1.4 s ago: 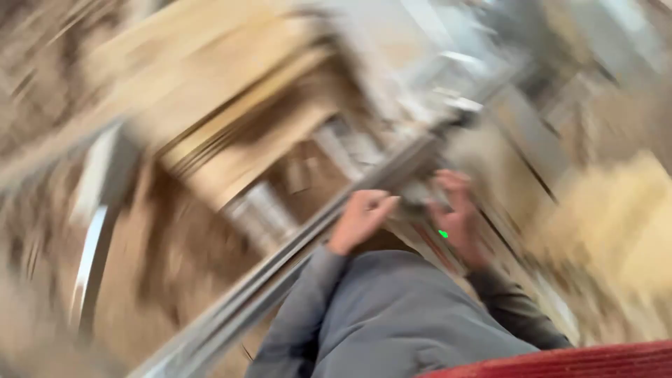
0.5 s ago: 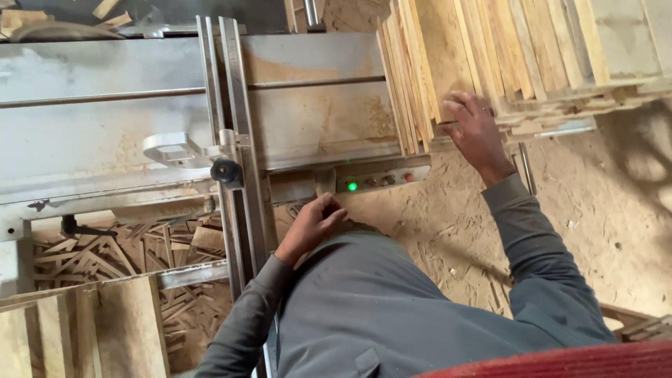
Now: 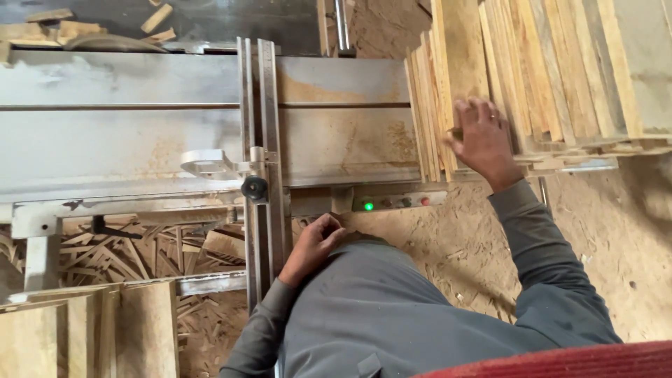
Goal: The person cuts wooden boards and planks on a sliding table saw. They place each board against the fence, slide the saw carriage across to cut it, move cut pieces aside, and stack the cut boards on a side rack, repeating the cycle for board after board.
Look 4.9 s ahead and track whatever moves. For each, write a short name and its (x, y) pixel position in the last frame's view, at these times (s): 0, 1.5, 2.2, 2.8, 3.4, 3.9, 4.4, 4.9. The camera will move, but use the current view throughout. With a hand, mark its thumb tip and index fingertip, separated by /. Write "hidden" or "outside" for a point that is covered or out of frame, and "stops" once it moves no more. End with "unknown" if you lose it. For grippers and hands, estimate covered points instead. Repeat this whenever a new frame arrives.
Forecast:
yellowish wooden board: (465, 68) (290, 14) (219, 88) (226, 90) (229, 95) (208, 84) (243, 111) (231, 94)
metal flip stop: (210, 164) (210, 164) (210, 164) (210, 164) (210, 164) (212, 162) (214, 149) (205, 146)
left hand: (344, 231)/(338, 231) (289, 66)/(283, 51) (209, 127)/(205, 114) (221, 137)/(212, 122) (218, 138)/(207, 131) (211, 179)/(198, 162) (194, 184)/(188, 157) (217, 141)/(212, 136)
right hand: (445, 139)/(459, 98) (330, 85)/(333, 52) (272, 104)/(265, 105) (211, 39)/(208, 21) (231, 51)/(237, 42) unknown

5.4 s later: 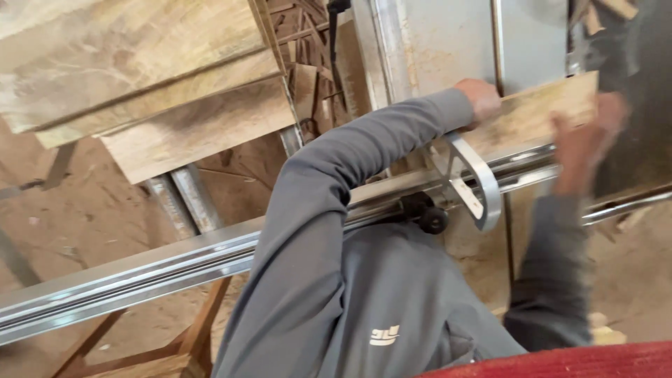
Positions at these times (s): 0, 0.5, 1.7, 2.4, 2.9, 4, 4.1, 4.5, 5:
yellowish wooden board: (530, 118) (531, 118) (522, 120) (519, 122) (517, 120) (495, 131) (494, 128) (494, 130) (491, 94)
sliding saw carriage with fence: (514, 170) (514, 170) (514, 170) (514, 170) (514, 170) (514, 170) (514, 170) (511, 178) (505, 143)
metal flip stop: (468, 181) (468, 181) (468, 181) (468, 181) (468, 181) (419, 186) (417, 184) (371, 82) (371, 82)
left hand: (478, 116)/(478, 116) (449, 126)/(457, 123) (438, 142)/(450, 123) (441, 141)/(446, 128) (436, 143)/(447, 125) (391, 137)/(426, 124) (411, 112)/(437, 101) (459, 118)/(454, 108) (451, 82)/(448, 73)
right hand: (552, 113)/(594, 90) (490, 147)/(492, 142) (589, 83)/(592, 85) (588, 86)/(595, 89) (578, 94)/(588, 93) (559, 113)/(586, 107) (569, 117)/(597, 110) (461, 166)/(463, 173) (456, 128)/(461, 137)

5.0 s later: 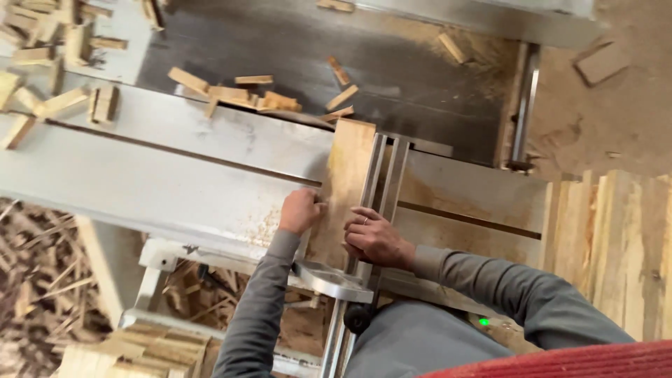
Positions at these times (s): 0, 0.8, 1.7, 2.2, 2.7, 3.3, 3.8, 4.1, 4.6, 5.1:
yellowish wooden board: (342, 191) (288, 185) (323, 195) (357, 200) (406, 177) (373, 188) (376, 187) (376, 188) (373, 192) (373, 195)
sliding saw carriage with fence: (380, 205) (326, 198) (359, 207) (394, 208) (414, 217) stops
small wooden offcut: hidden hidden hidden hidden hidden (352, 122) (355, 123) (367, 99) (391, 101) (420, 102)
left hand: (325, 205)/(319, 202) (276, 190)/(268, 186) (320, 195)/(312, 185) (349, 192)/(349, 190) (367, 203)/(365, 169) (356, 216)/(352, 189) (357, 220)/(348, 191) (360, 220)/(350, 192) (359, 219)/(347, 208) (362, 210)/(349, 208)
right hand: (344, 243)/(352, 243) (287, 230)/(297, 229) (330, 244)/(341, 246) (369, 246)/(378, 246) (401, 202)/(404, 172) (399, 141)/(402, 117) (373, 117)/(367, 108) (373, 106)/(380, 84) (387, 143)/(389, 132) (384, 151)/(390, 133)

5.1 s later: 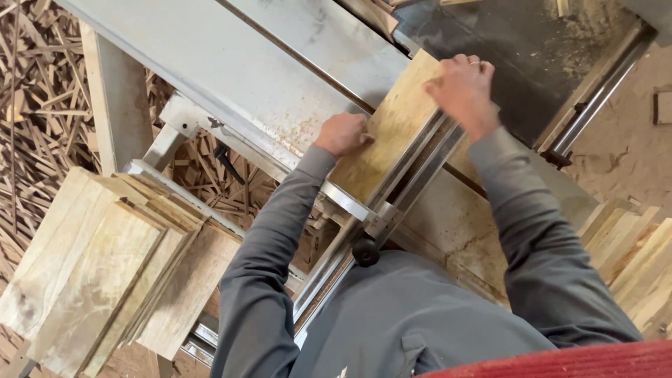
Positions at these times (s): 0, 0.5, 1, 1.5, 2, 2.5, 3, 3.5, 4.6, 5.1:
yellowish wooden board: (391, 128) (397, 116) (396, 122) (394, 114) (393, 119) (386, 118) (387, 110) (359, 21) (201, 259) (199, 249)
sliding saw carriage with fence: (425, 160) (422, 148) (428, 156) (429, 160) (429, 157) (421, 154) (416, 153) (409, 156) (407, 163) (407, 163)
left hand: (374, 140)/(361, 133) (371, 143)/(359, 136) (372, 144)/(357, 137) (369, 137)/(355, 130) (366, 134)/(355, 126) (366, 136)/(352, 123) (384, 135)/(376, 122) (318, 99)/(307, 76) (217, 300)/(176, 284) (247, 301)/(215, 292)
right hand: (424, 83)/(439, 66) (377, 140)/(378, 126) (377, 143)/(381, 130) (380, 144)/(383, 133) (385, 148)/(394, 151) (385, 148)/(394, 152) (386, 137)/(395, 141) (391, 123)/(399, 130) (429, 221)/(426, 220) (522, 366)/(554, 375)

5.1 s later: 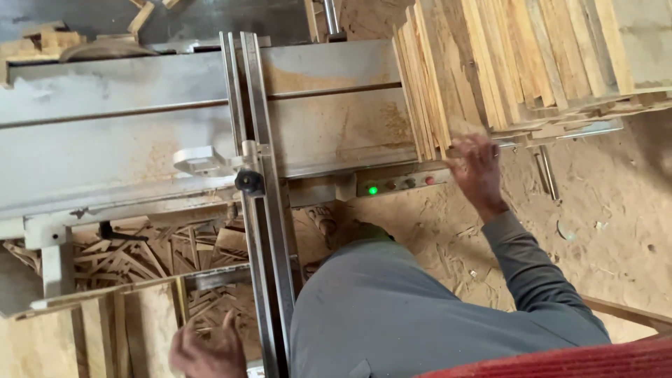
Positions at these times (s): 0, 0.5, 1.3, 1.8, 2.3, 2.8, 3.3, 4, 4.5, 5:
plain wooden board: (425, 84) (425, 84) (374, 78) (372, 59) (363, 50) (356, 49) (342, 44) (259, 12) (139, 17) (178, 72)
dark-streaked wooden board: (449, 68) (432, 61) (401, 55) (415, 45) (400, 39) (391, 38) (356, 70) (237, 38) (171, 33) (208, 84)
left hand: (226, 314)/(185, 325) (267, 292)/(237, 288) (320, 215)/(307, 196) (405, 132)/(385, 93) (376, 119)/(360, 72) (362, 105)/(333, 72) (346, 92)/(344, 85) (211, 47)/(224, 36) (165, 57)/(146, 32) (205, 99)/(194, 88)
right hand: (442, 162)/(453, 141) (407, 134)/(431, 103) (394, 122)/(409, 81) (414, 115)/(423, 86) (407, 112)/(409, 83) (391, 109)/(396, 84) (351, 140)/(362, 102) (299, 117)/(285, 80) (290, 78)/(281, 71) (269, 47)/(264, 44)

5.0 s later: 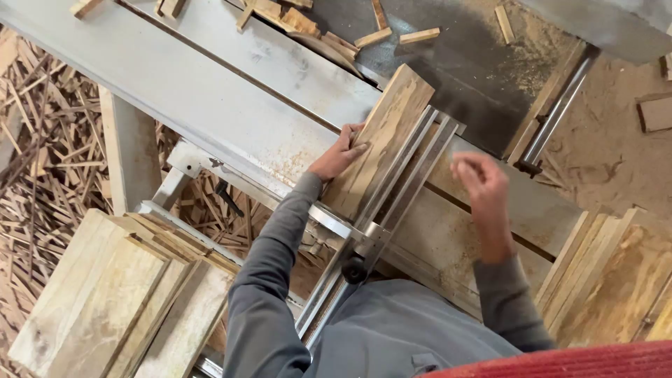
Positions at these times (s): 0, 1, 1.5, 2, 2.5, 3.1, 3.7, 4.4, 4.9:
plain wooden board: (368, 134) (370, 144) (368, 146) (369, 148) (369, 148) hidden hidden hidden hidden
dark-streaked wooden board: (380, 142) (386, 149) (381, 152) (382, 154) (382, 156) (377, 153) stops
metal flip stop: (332, 222) (332, 222) (331, 227) (348, 233) stops
left hand: (367, 146)/(365, 128) (348, 182)/(342, 167) (324, 208)/(331, 195) (316, 232)/(319, 210) (315, 225)/(318, 204) (347, 167)/(345, 157) (360, 165)/(352, 153) stops
right hand: (461, 163)/(458, 155) (399, 107)/(420, 80) (404, 118)/(422, 92) (403, 116)/(416, 85) (401, 118)/(413, 89) (397, 114)/(415, 77) (375, 173)/(379, 171) (374, 176)/(380, 176) (376, 176)/(383, 178)

